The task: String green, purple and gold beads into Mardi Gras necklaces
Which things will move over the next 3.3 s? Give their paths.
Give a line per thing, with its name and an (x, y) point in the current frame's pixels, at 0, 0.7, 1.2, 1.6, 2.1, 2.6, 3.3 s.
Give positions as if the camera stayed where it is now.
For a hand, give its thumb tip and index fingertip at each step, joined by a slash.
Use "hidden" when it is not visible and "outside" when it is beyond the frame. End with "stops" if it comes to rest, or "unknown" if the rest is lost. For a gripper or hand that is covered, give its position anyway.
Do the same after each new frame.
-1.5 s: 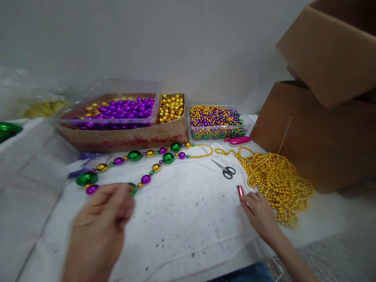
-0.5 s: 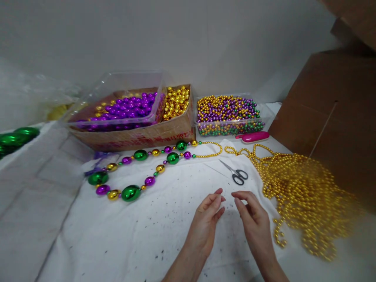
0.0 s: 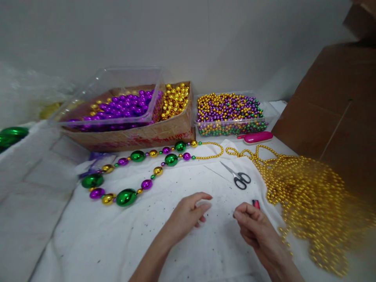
thin beading needle: (214, 172) (224, 177) (210, 194) (213, 212) (211, 233) (213, 238) (214, 240)
thin white thread: (233, 215) hidden hidden hidden (219, 250) (214, 249) (215, 246)
left hand: (213, 202)/(216, 198) (216, 176)/(218, 178) (202, 204)/(204, 206) (205, 232)/(211, 228) (207, 254)/(214, 244) (209, 259)/(216, 245) (210, 262)/(216, 244)
right hand: (235, 214)/(238, 220) (252, 213)/(255, 225) unknown

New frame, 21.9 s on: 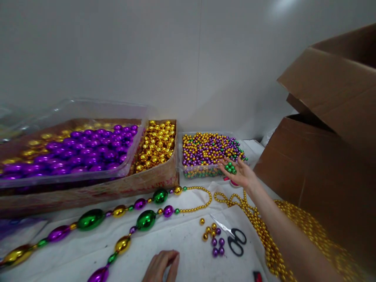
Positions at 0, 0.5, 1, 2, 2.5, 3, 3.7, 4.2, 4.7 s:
handful of small green beads: (230, 168) hidden hidden (224, 242) (228, 244) stops
handful of large gold beads: hidden hidden hidden hidden hidden hidden (159, 150) (167, 197) (204, 270)
right hand: (237, 158)/(228, 157) (229, 145)/(228, 145) (220, 145)/(221, 144) (217, 238)/(217, 232) unknown

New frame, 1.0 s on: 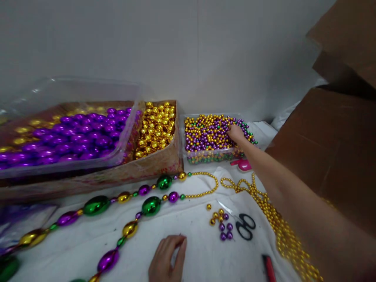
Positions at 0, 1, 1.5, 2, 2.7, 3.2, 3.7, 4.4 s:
handful of large gold beads: hidden hidden hidden hidden (153, 135) (162, 193) (210, 258) (204, 243)
handful of large purple beads: hidden hidden hidden hidden hidden hidden (101, 158) (93, 150)
right hand: (225, 128)/(226, 128) (224, 226)/(223, 220) unknown

